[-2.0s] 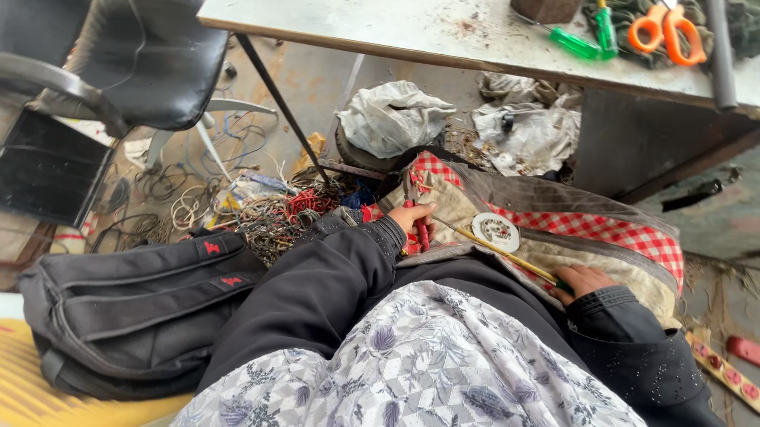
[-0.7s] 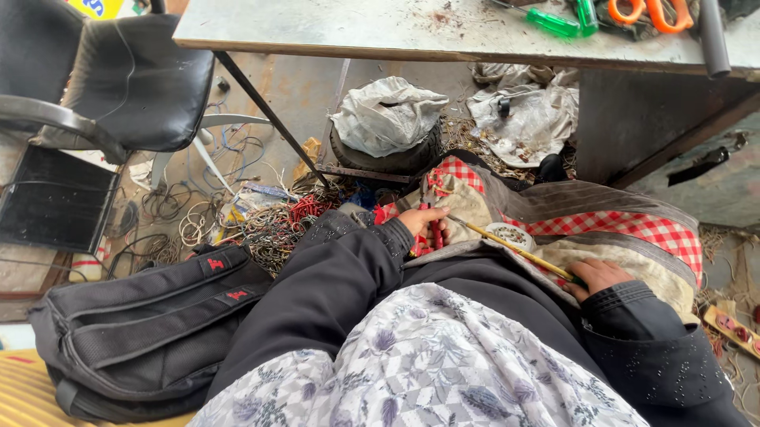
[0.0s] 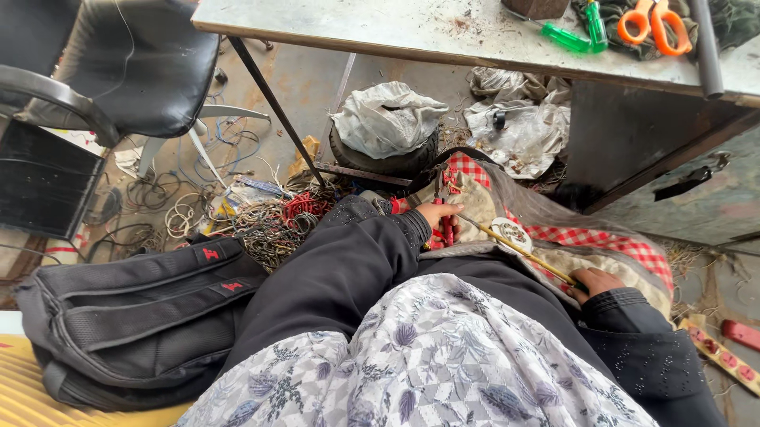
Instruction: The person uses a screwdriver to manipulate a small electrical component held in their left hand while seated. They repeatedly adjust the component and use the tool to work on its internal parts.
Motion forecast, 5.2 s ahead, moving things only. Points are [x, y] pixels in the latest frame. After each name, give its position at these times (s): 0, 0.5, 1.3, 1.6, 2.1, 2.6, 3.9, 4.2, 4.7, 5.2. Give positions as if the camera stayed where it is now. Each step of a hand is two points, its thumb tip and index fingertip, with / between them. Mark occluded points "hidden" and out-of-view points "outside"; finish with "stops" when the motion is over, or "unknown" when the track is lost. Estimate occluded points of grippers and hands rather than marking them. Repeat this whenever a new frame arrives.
long yellow screwdriver with green handle: [526, 254] [520, 255] [552, 243] [545, 243] [523, 257] [521, 255] [537, 239] [530, 218] [529, 232] [544, 241]
red-handled pliers: [442, 215] [435, 217] [427, 204] [424, 190] [416, 222] stops
left hand: [460, 205]/[452, 222] [453, 206]/[447, 223] [449, 211]/[436, 217] [443, 206]/[430, 210] [440, 222]/[429, 228] [444, 222]/[432, 228] [430, 234]/[423, 233] [431, 231]/[424, 232] stops
right hand: [562, 287]/[565, 272] [563, 293]/[566, 276] [608, 298]/[609, 281] [592, 301]/[583, 270] [570, 294]/[552, 285] [571, 286]/[550, 284] [581, 255]/[568, 259] [560, 239]/[547, 222] [570, 253]/[559, 262] [583, 252]/[577, 272]

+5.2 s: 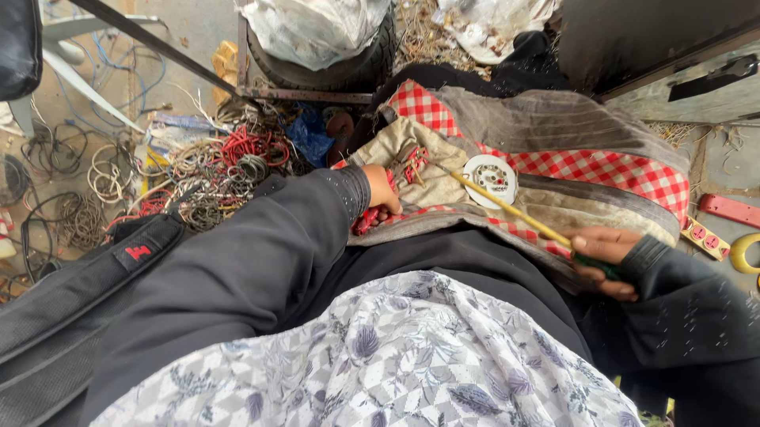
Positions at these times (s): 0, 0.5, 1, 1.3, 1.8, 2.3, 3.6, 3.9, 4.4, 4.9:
long yellow screwdriver with green handle: [530, 221] [534, 188] [527, 198] [517, 239] [530, 215] [505, 208] [478, 228] [478, 228] [482, 230] [502, 207]
red-handled pliers: [380, 202] [377, 206] [378, 207] [373, 208] [357, 215] [344, 213] stops
left hand: [399, 212]/[391, 211] [397, 212]/[390, 214] [401, 211]/[392, 212] [402, 213]/[390, 213] [383, 217]/[371, 218] [370, 214]/[357, 219] [370, 222]/[352, 226] [370, 221]/[353, 226] [370, 220]/[352, 225] [372, 213]/[357, 216]
right hand: [576, 239]/[566, 256] [578, 198]/[561, 191] [576, 234]/[555, 206] [559, 305]/[554, 262] [580, 276]/[576, 245] [550, 270]/[550, 233] [540, 285]/[533, 253] [539, 285]/[530, 252] [541, 283]/[531, 248] [557, 228]/[534, 213]

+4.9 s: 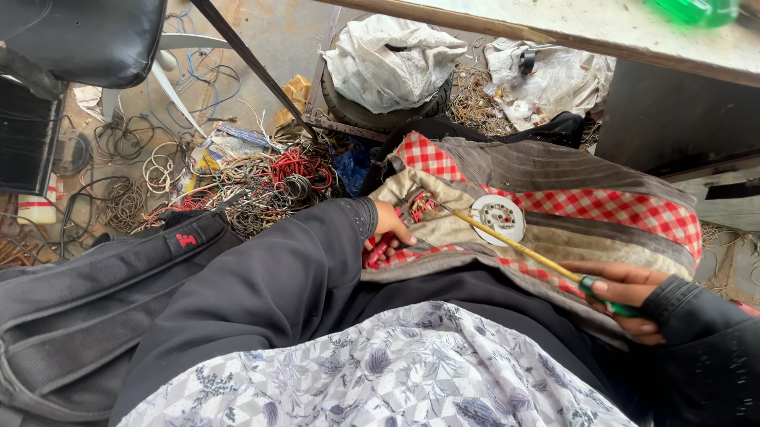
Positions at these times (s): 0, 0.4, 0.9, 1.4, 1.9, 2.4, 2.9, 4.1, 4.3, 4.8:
long yellow screwdriver with green handle: [540, 259] [562, 235] [567, 220] [559, 211] [583, 237] [557, 260] [539, 268] [512, 269] stops
right hand: [594, 288]/[571, 270] [614, 252]/[594, 241] [614, 233]/[597, 223] [602, 238]/[580, 212] [640, 257]/[622, 243] [621, 304]/[605, 288] [599, 314]/[588, 299] [563, 322]/[551, 298] stops

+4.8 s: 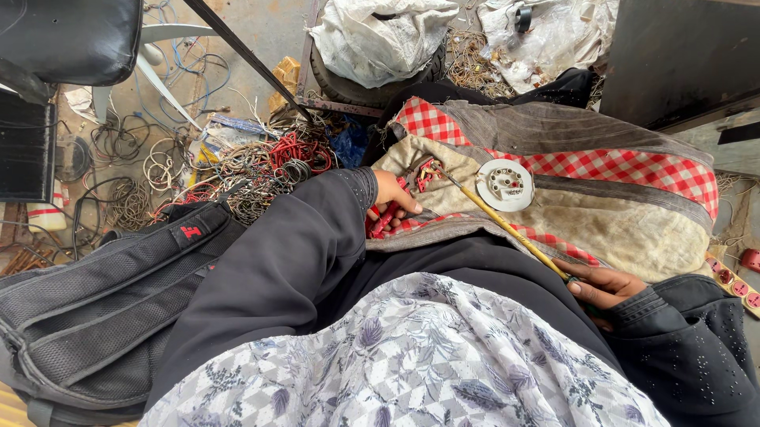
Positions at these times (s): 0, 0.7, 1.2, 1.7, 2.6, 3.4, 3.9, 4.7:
long yellow screwdriver with green handle: [520, 238] [562, 211] [587, 158] [581, 148] [570, 177] [528, 224] stops
red-handled pliers: [389, 210] [394, 208] [400, 190] [401, 186] [398, 194] [393, 201] [394, 197] [407, 192]
left hand: [419, 211]/[404, 214] [425, 206]/[409, 208] [429, 190]/[416, 194] [429, 188]/[414, 195] [425, 198]/[415, 200] [423, 196]/[411, 204] [426, 192]/[413, 201] [438, 190]/[424, 196]
right hand: [575, 287]/[561, 267] [629, 237]/[605, 224] [633, 162]/[619, 160] [645, 158]/[627, 149] [626, 188]/[612, 182] [571, 277]/[571, 248] stops

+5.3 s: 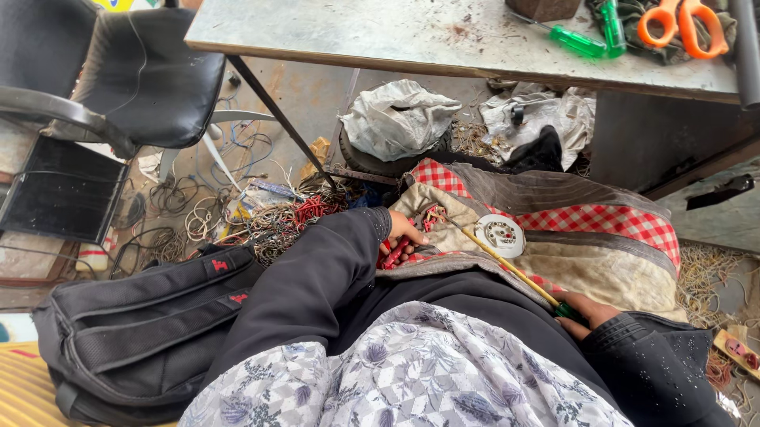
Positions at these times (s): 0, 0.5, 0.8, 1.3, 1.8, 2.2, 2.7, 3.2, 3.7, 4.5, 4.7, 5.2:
long yellow screwdriver with green handle: [518, 274] [518, 266] [525, 267] [522, 265] [515, 263] [515, 264] [514, 264] [519, 248] [523, 209] [524, 193] stops
red-handled pliers: [400, 244] [396, 254] [393, 260] [393, 258] [388, 257] [390, 256] [389, 257] [390, 254] [394, 255] [396, 253] [395, 251] [395, 259]
left hand: [427, 242]/[416, 248] [420, 247]/[410, 255] [417, 252]/[404, 260] [418, 256]/[401, 263] [414, 255]/[397, 262] [414, 254]/[397, 261] [413, 255]/[399, 260] [417, 245]/[403, 256] stops
right hand: [560, 325]/[553, 292] [561, 306]/[549, 274] [571, 304]/[561, 273] [572, 304]/[562, 277] [566, 301]/[557, 279] [568, 298]/[556, 279] [563, 295]/[553, 280] [565, 263]/[558, 261] [552, 206]/[556, 212] [565, 197]/[563, 187] [563, 200]/[559, 188] [566, 205]/[552, 187]

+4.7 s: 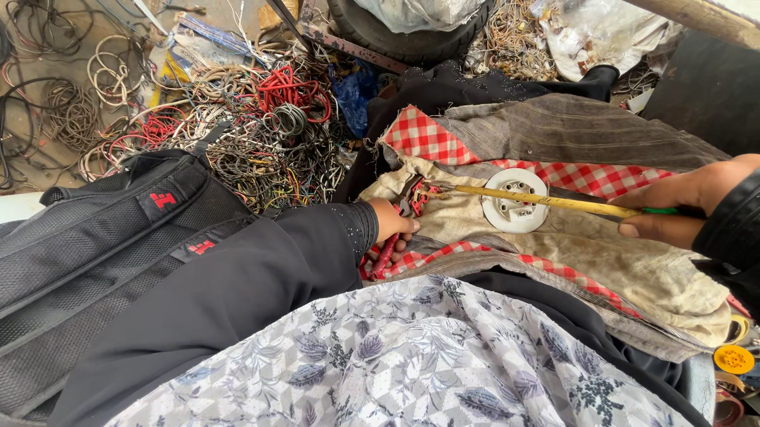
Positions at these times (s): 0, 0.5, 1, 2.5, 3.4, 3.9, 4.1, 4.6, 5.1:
long yellow screwdriver with green handle: [575, 204] [566, 204] [541, 273] [645, 220] [600, 226] [559, 241] [554, 235] [546, 246] [546, 245]
left hand: [419, 225]/[407, 238] [418, 225]/[406, 237] [416, 225]/[406, 235] [426, 226]/[408, 229] [434, 229]/[414, 232] [433, 229]/[410, 232] [430, 228]/[410, 231] [440, 226]/[417, 228] [440, 229]/[416, 230]
right hand: [628, 237]/[623, 211] [626, 236]/[613, 202] [578, 318]/[579, 294] [622, 319]/[637, 295] [594, 321]/[615, 298] [575, 322]/[594, 296] [574, 321]/[590, 294] [565, 326]/[584, 293] [567, 324]/[585, 290]

